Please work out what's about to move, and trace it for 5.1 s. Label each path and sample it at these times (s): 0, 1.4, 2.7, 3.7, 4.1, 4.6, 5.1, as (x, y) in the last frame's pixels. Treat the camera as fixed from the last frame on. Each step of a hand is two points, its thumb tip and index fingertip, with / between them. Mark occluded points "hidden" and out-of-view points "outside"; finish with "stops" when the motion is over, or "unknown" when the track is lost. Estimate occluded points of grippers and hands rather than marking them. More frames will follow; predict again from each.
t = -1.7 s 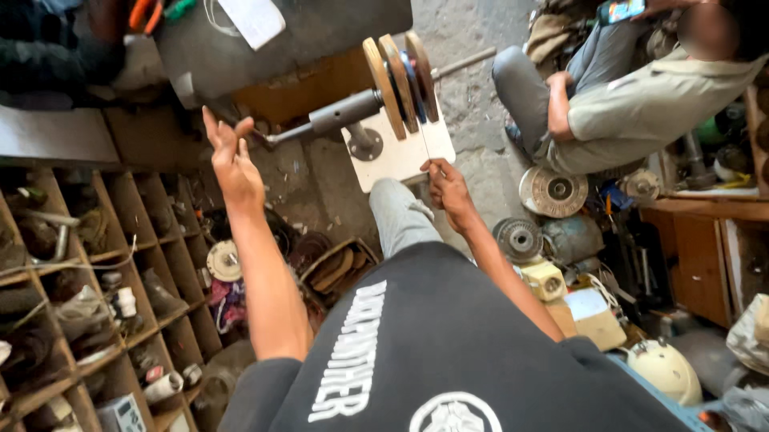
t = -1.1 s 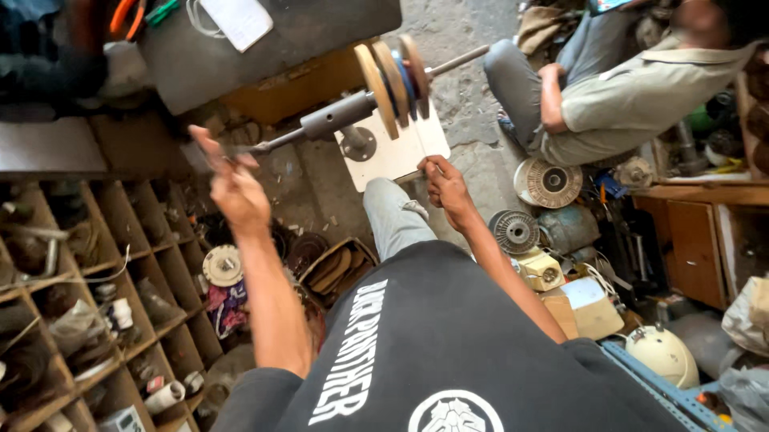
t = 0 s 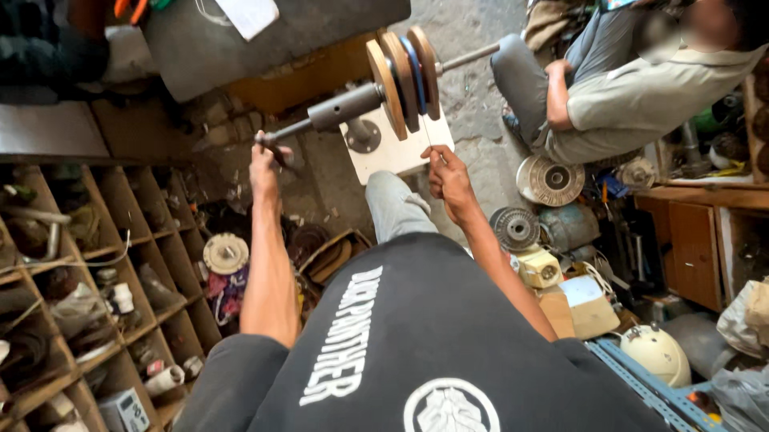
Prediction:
hand-cranked coil winder with wooden discs: (387, 90) (388, 96) (400, 103) (389, 90) (390, 103) (390, 108) (389, 92)
thin copper wire: (428, 134) (430, 146) (396, 180) (407, 134) (415, 156) (417, 165) (420, 161)
left hand: (267, 141)/(254, 126) (268, 157)/(266, 148) (395, 122)/(412, 107) (286, 110)/(295, 114) (289, 216)/(314, 219) (265, 219)/(252, 193) (208, 107)/(184, 90)
right hand: (434, 157)/(425, 164) (438, 167)/(429, 172) (404, 239)/(397, 213) (427, 184)/(414, 147) (428, 192)/(417, 158) (430, 193)/(424, 180) (431, 190)/(425, 182)

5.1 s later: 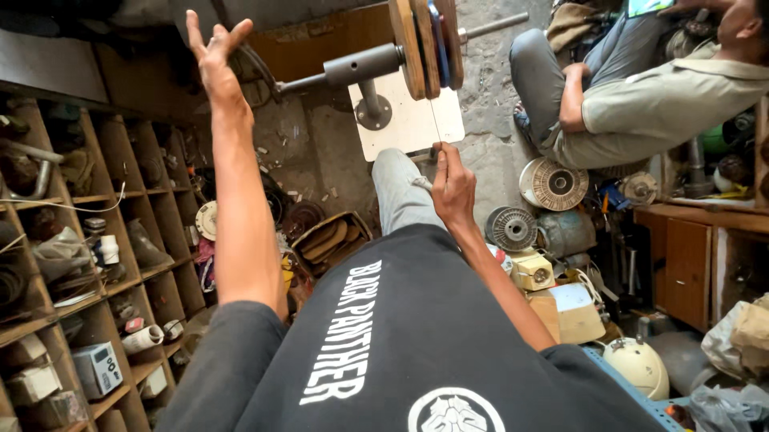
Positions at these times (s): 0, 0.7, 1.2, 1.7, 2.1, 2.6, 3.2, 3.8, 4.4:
thin copper wire: (435, 122) (426, 108) (429, 117) (426, 120) (428, 121) (430, 121) (430, 117) (432, 109) (428, 122)
left hand: (217, 36)/(193, 16) (236, 75)/(227, 42) (264, 103)/(262, 83) (261, 83)/(278, 82) (231, 57)/(209, 36) (234, 97)/(229, 74) (245, 106)/(234, 79) (263, 123)/(262, 104) (276, 112)/(283, 106)
right hand: (443, 155)/(437, 146) (431, 141)/(421, 135) (431, 150)/(422, 146) (431, 156)/(422, 151) (436, 156)/(425, 148) (435, 162)/(425, 153) (436, 147)/(426, 141) stops

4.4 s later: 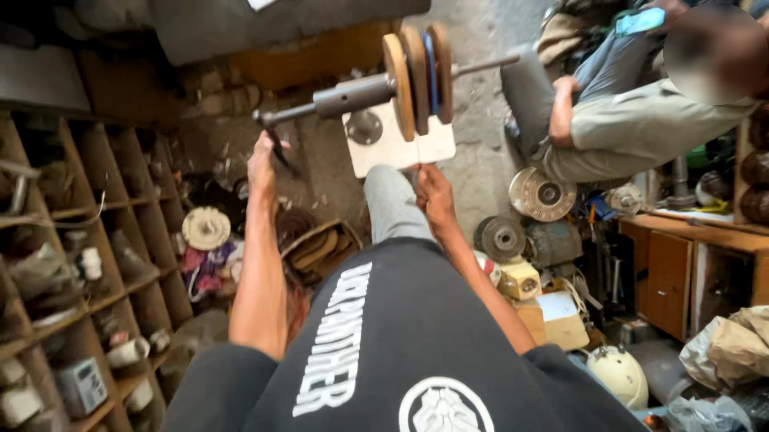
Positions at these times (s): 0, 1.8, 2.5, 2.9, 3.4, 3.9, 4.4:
left hand: (264, 135)/(272, 128) (234, 145)/(237, 125) (261, 124)/(262, 113) (214, 88)/(183, 65) (246, 159)/(245, 136) (256, 109)/(277, 112) (226, 74)/(214, 56)

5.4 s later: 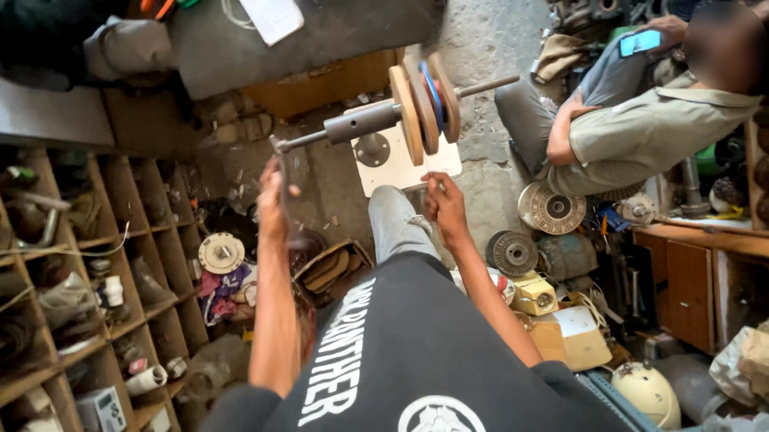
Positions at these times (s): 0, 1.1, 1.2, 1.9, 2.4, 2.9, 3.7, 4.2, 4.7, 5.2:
left hand: (273, 171)/(280, 157) (274, 135)/(266, 126) (282, 169)/(280, 154) (274, 138)/(266, 125) (247, 112)/(248, 94) (255, 166)/(239, 137) (240, 128)/(232, 107) (253, 172)/(253, 151) (281, 159)/(287, 150) (247, 111)/(255, 93)
right hand: (432, 180)/(425, 181) (432, 182)/(425, 186) (434, 188)/(428, 192) (436, 190)/(429, 192) (437, 183)/(428, 187) (436, 191)/(428, 192) (441, 193)/(432, 194) (439, 185)/(430, 186) (433, 192)/(427, 195) (435, 211)/(430, 212)

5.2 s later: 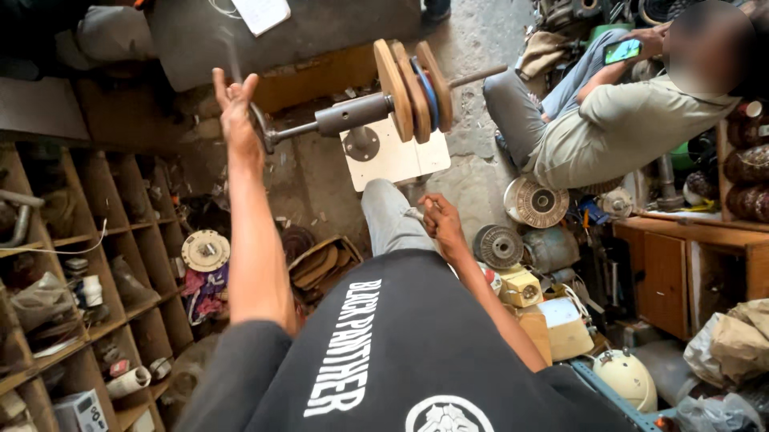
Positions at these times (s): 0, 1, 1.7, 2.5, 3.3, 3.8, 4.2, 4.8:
left hand: (233, 98)/(240, 80) (267, 170)/(267, 151) (268, 173)/(264, 155) (261, 173)/(255, 150) (248, 171)/(244, 146) (254, 136)/(261, 128) (221, 111)/(203, 91) (222, 145)/(204, 113)
right hand: (426, 203)/(420, 204) (425, 194)/(418, 197) (420, 186)/(415, 189) (422, 188)/(416, 190) (424, 192)/(418, 195) (423, 199)/(416, 202) stops

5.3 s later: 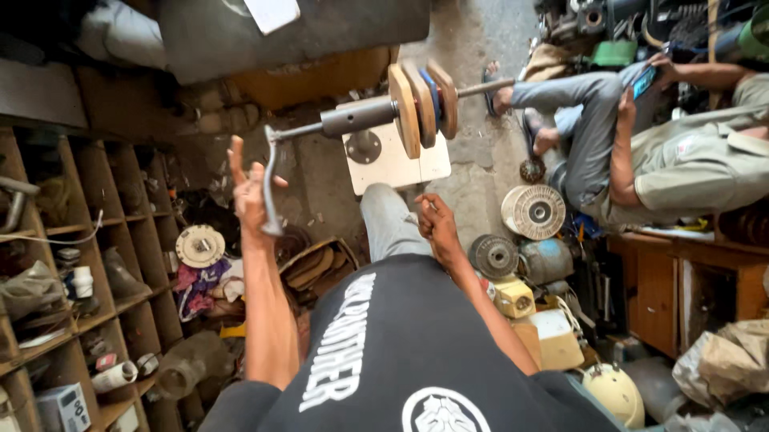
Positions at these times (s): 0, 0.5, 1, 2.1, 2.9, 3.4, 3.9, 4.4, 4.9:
hand-cranked coil winder with wooden discs: (404, 109) (400, 107) (400, 105) (402, 94) (400, 98) stops
left hand: (257, 163)/(238, 142) (264, 143)/(265, 130) (247, 109)/(230, 89) (230, 124)/(218, 96) (237, 107)/(251, 92) (233, 139)/(221, 109) (257, 165)/(254, 138) (271, 145)/(270, 131) (257, 96)/(252, 84)

